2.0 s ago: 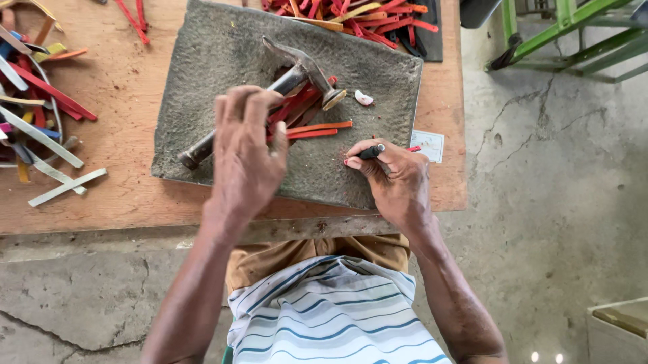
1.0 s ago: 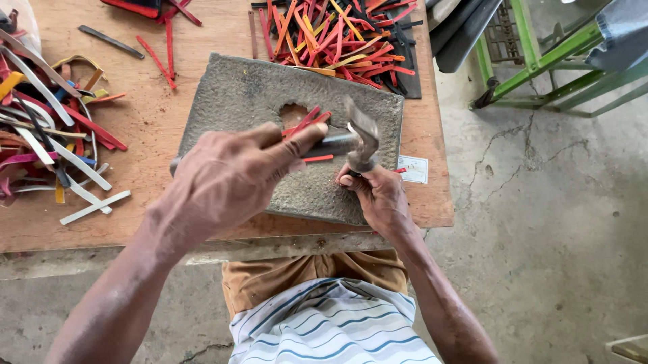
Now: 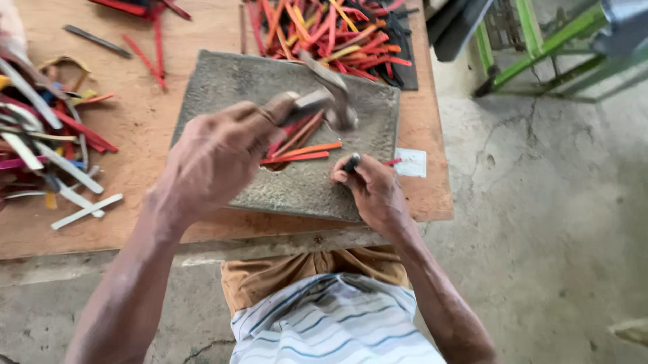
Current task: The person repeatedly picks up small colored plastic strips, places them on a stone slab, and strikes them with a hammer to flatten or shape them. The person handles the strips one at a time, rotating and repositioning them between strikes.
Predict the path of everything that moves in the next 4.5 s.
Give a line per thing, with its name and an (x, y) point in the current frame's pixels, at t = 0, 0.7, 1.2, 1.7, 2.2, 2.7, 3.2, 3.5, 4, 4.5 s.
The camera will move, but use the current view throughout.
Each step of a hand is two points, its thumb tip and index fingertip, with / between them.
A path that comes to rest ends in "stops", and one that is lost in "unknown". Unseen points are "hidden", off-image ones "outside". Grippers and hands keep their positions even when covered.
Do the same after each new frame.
metal claw hammer: (294, 111) (253, 120) (253, 120) (253, 120) (253, 120) (253, 120) (253, 120) (253, 120) (253, 120) (247, 124)
black metal hole punch: (350, 165) (381, 159) (397, 160) (404, 159) (403, 159) (386, 164) (368, 163) (363, 166) (357, 169) (350, 167)
red strip: (368, 169) (353, 175) hidden hidden hidden hidden hidden hidden hidden hidden
orange-red strip: (296, 158) (296, 158) (296, 158) (340, 157) (355, 173) (345, 172) (337, 172) stops
left hand: (268, 128)/(286, 97) (327, 159)/(326, 151) (318, 93)/(318, 97) (330, 161)/(327, 161) (334, 180)/(334, 171) (323, 184)/(321, 173) (331, 180)/(333, 155) (322, 183)/(329, 151) (312, 183)/(317, 148) (252, 145)/(237, 121)
right hand: (339, 172)/(341, 172) (368, 162)/(362, 158) (385, 164)/(379, 160) (393, 160)/(387, 156) (390, 159)/(388, 153) (369, 170)/(370, 163) (351, 170)/(351, 163) (346, 175)/(346, 166) (341, 176)/(340, 170) (334, 176)/(334, 171)

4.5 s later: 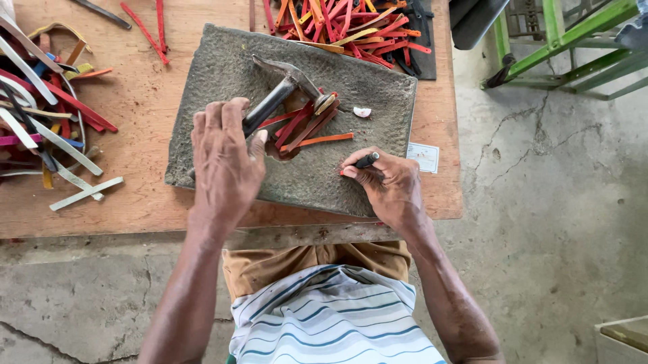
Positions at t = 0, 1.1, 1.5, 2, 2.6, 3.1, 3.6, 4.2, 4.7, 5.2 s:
metal claw hammer: (260, 112) (280, 100) (299, 97) (328, 101) (298, 109) (276, 104) (269, 115) stops
black metal hole punch: (363, 162) (364, 157) (363, 157) (360, 156) (367, 160) (377, 151) (367, 166) (410, 155) (421, 155) (379, 158)
orange-red strip: (354, 172) (381, 167) (382, 168) (379, 167) (383, 173) (360, 170) (355, 171) (378, 156) (384, 173) (355, 171)
left hand: (260, 133)/(246, 105) (263, 121)/(262, 92) (269, 123)/(293, 101) (296, 117)/(344, 82) (285, 125)/(300, 88) (289, 134)/(292, 121) (327, 175)/(341, 164) (362, 170)/(368, 158) (364, 173)/(362, 160) (342, 174)/(345, 163)
right hand: (345, 170)/(347, 165) (348, 166)/(348, 164) (348, 167)/(351, 165) (350, 167)/(351, 165) (350, 168)/(352, 166) (361, 154)/(360, 153) (354, 183)/(358, 170) (395, 156)/(393, 148) (400, 155)/(403, 149) (363, 165)/(365, 155)

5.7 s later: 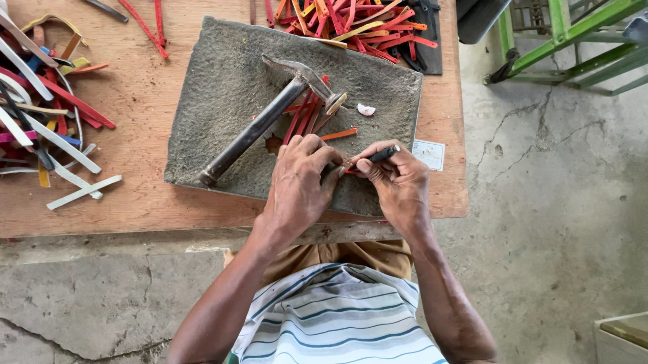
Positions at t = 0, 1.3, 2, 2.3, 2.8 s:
metal claw hammer: (270, 112) (268, 108) (315, 88) (312, 80) (333, 135)
orange-red strip: (355, 172) (359, 174) (385, 174) stops
left hand: (342, 171)/(340, 162) (269, 123)/(254, 121) (302, 112)/(331, 77) (308, 116)/(332, 74) (306, 134)/(349, 112)
right hand: (359, 163)/(362, 155) (353, 166)/(356, 161) stops

